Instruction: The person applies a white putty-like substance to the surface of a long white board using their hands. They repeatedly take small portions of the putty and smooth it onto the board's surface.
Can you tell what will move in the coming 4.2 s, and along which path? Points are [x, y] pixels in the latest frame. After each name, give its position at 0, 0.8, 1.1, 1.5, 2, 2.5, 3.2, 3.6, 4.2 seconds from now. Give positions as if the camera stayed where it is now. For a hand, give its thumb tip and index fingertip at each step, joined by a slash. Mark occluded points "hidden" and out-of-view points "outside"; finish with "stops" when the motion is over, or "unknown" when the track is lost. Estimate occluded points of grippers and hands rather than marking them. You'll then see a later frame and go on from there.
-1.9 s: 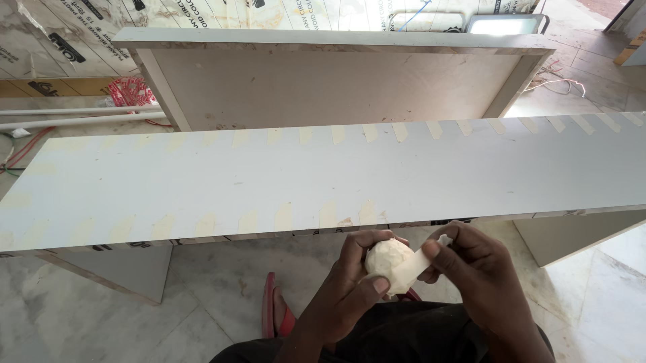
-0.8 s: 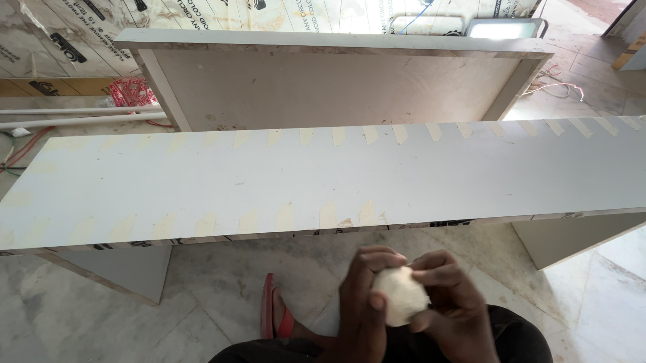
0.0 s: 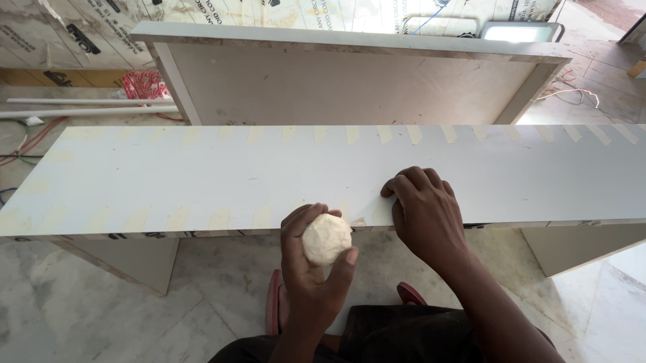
ball of cream masking tape: [326, 240] [332, 237] [333, 240] [344, 246] [347, 243] [346, 243] [341, 242] [340, 249] [329, 247]
strip of masking tape: [383, 213] [383, 213] [383, 213] [383, 213] [383, 213] [383, 213] [379, 230] [377, 243] hidden
left hand: [355, 248]/[318, 212] [361, 251]/[320, 210] [364, 248]/[323, 216] [374, 253]/[336, 215] [377, 252]/[340, 215] [376, 253]/[339, 213] [375, 252]/[336, 214] [377, 260]/[329, 224] [355, 275]/[319, 217]
right hand: [400, 200]/[393, 195] [396, 203]/[388, 196] [396, 203]/[386, 198] [393, 202]/[385, 203] [388, 202]/[382, 194] [394, 199]/[396, 191] [390, 249]/[386, 237] [396, 282]/[383, 257] [352, 290]/[356, 286]

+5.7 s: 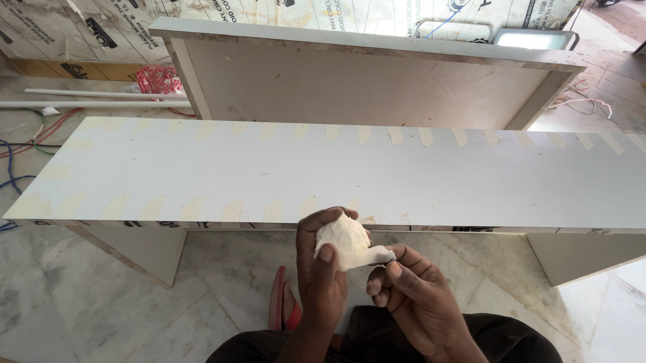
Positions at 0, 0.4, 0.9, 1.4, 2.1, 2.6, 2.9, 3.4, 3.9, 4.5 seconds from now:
ball of cream masking tape: [342, 241] [358, 258] [410, 288] [375, 278] [320, 257] [314, 255] [315, 254] [313, 252] [307, 243] [318, 238]
strip of masking tape: [367, 257] [381, 261] [432, 317] hidden hidden hidden hidden hidden hidden hidden
left hand: [326, 246]/[335, 213] [327, 240]/[355, 234] [380, 249]/[395, 243] [374, 257]/[377, 226] [296, 236]/[269, 184] [296, 241]/[301, 211] [292, 234]/[302, 221] [306, 236]/[310, 216] [274, 227]/[304, 209] [298, 232]/[318, 211]
right hand: [396, 261]/[382, 258] [384, 261]/[378, 254] [412, 317]/[431, 255] [381, 301]/[378, 283] [381, 194]/[372, 193] [376, 196]/[369, 191] [375, 198]/[369, 197] [378, 195]/[367, 192] [379, 200]/[366, 194] [365, 195]/[371, 191]

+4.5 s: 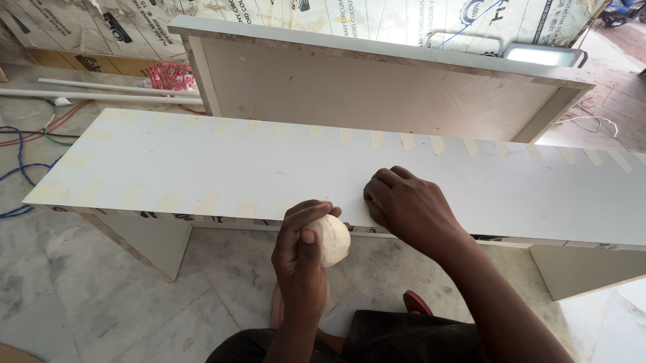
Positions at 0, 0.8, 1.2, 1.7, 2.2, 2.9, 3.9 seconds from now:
ball of cream masking tape: [327, 240] [327, 234] [328, 229] [322, 217] [319, 213] [313, 220] [335, 213]
strip of masking tape: [361, 216] [361, 216] [363, 213] [366, 215] [359, 239] hidden [354, 240]
left hand: [309, 233]/[328, 213] [342, 237]/[334, 211] [342, 240]/[334, 208] [323, 222]/[336, 202] [334, 226]/[328, 198] [292, 238]/[315, 195] [363, 262]/[324, 180]
right hand: [373, 200]/[379, 197] [375, 204]/[381, 199] [366, 205]/[370, 199] [377, 212]/[377, 210] [368, 256]/[365, 255] [343, 312]/[341, 301] [388, 248]/[399, 232]

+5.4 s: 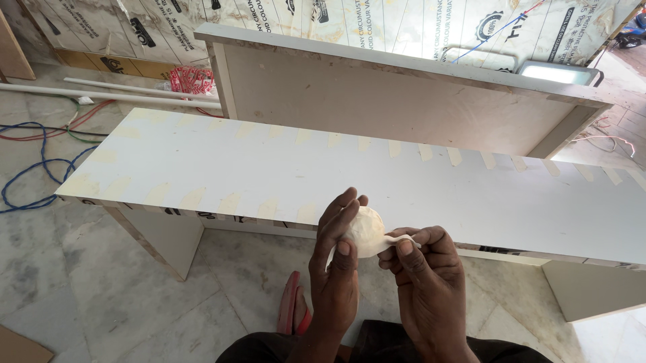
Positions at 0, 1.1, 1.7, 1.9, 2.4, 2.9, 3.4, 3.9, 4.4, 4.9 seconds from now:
ball of cream masking tape: [362, 231] [382, 281] [374, 287] [370, 291] [388, 280] [406, 280] [378, 267] [339, 263] [328, 243] [351, 257]
long white board with side panels: [383, 184] [383, 184] [383, 184] [383, 184] [383, 184] [383, 184] [383, 184] [404, 169] [417, 186] [453, 190]
left hand: [344, 243]/[358, 206] [344, 250]/[349, 207] [331, 262]/[374, 247] [327, 265]/[369, 247] [361, 272]/[394, 240] [378, 259]/[407, 232] [374, 260]/[381, 242] [363, 252]/[368, 256] [345, 210]/[348, 214] [352, 199]/[356, 202]
right hand: [409, 241]/[410, 240] [415, 285]/[388, 248] [381, 321]/[391, 274] [381, 323]/[387, 280] [441, 274]/[398, 250] [442, 253]/[419, 258] [399, 254]/[404, 240] [496, 208]/[471, 204] [491, 221]/[484, 212] [530, 223]/[526, 215]

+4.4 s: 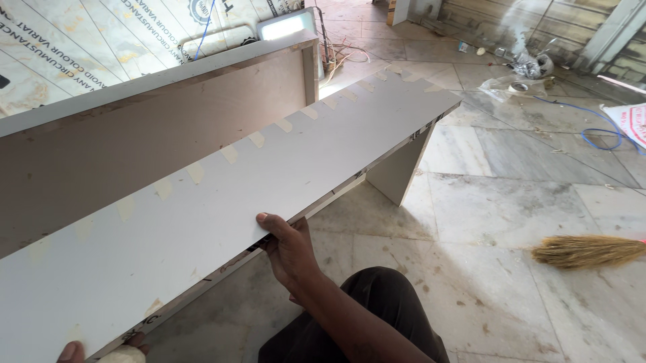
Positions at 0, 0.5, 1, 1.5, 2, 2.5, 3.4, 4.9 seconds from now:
ball of cream masking tape: [123, 357] [172, 339] [181, 336] [179, 350] [180, 354] [181, 359] [62, 319] [84, 303]
long white board with side panels: [161, 240] [199, 221] [197, 216] [69, 272] outside stops
strip of masking tape: [77, 335] [77, 335] [77, 335] [77, 335] [77, 335] [77, 335] [77, 335] [131, 329]
left hand: [117, 309]/[137, 300] [123, 286]/[145, 276] [139, 298]/[161, 284] [163, 322]/[178, 305] [170, 325]/[179, 310] [183, 335]/[189, 322] [85, 293]/[65, 287] [129, 308]/[86, 274]
right hand: [264, 216]/[263, 205] [299, 192]/[300, 183] [300, 186]/[296, 184] [284, 182]/[266, 190] [196, 285]/[185, 281] [167, 264]/[155, 266] [145, 278]/[149, 272] [169, 329]/[151, 322]

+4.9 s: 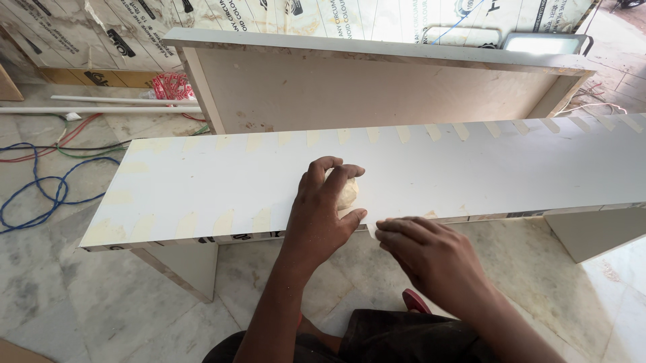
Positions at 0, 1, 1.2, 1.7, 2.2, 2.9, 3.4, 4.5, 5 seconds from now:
ball of cream masking tape: [343, 192] [345, 188] [345, 190] [332, 177] [329, 173] [324, 174] [335, 193] [338, 179] [310, 178]
strip of masking tape: [372, 230] [363, 233] [361, 234] [353, 239] [358, 179] [353, 178] [365, 189] hidden hidden
left hand: [363, 214]/[358, 172] [368, 211]/[361, 172] [362, 203]/[358, 171] [308, 170]/[346, 153] [357, 209]/[341, 146] [306, 165]/[326, 147] [303, 184]/[326, 162] [349, 171]/[343, 146] [342, 168]/[319, 160]
right hand: [386, 248]/[376, 234] [379, 264]/[369, 240] [358, 271]/[359, 264] [398, 236]/[386, 235] [391, 186]/[372, 182] [373, 179]/[365, 180] [368, 191]/[362, 187] [354, 190]/[356, 171] [369, 182]/[352, 182]

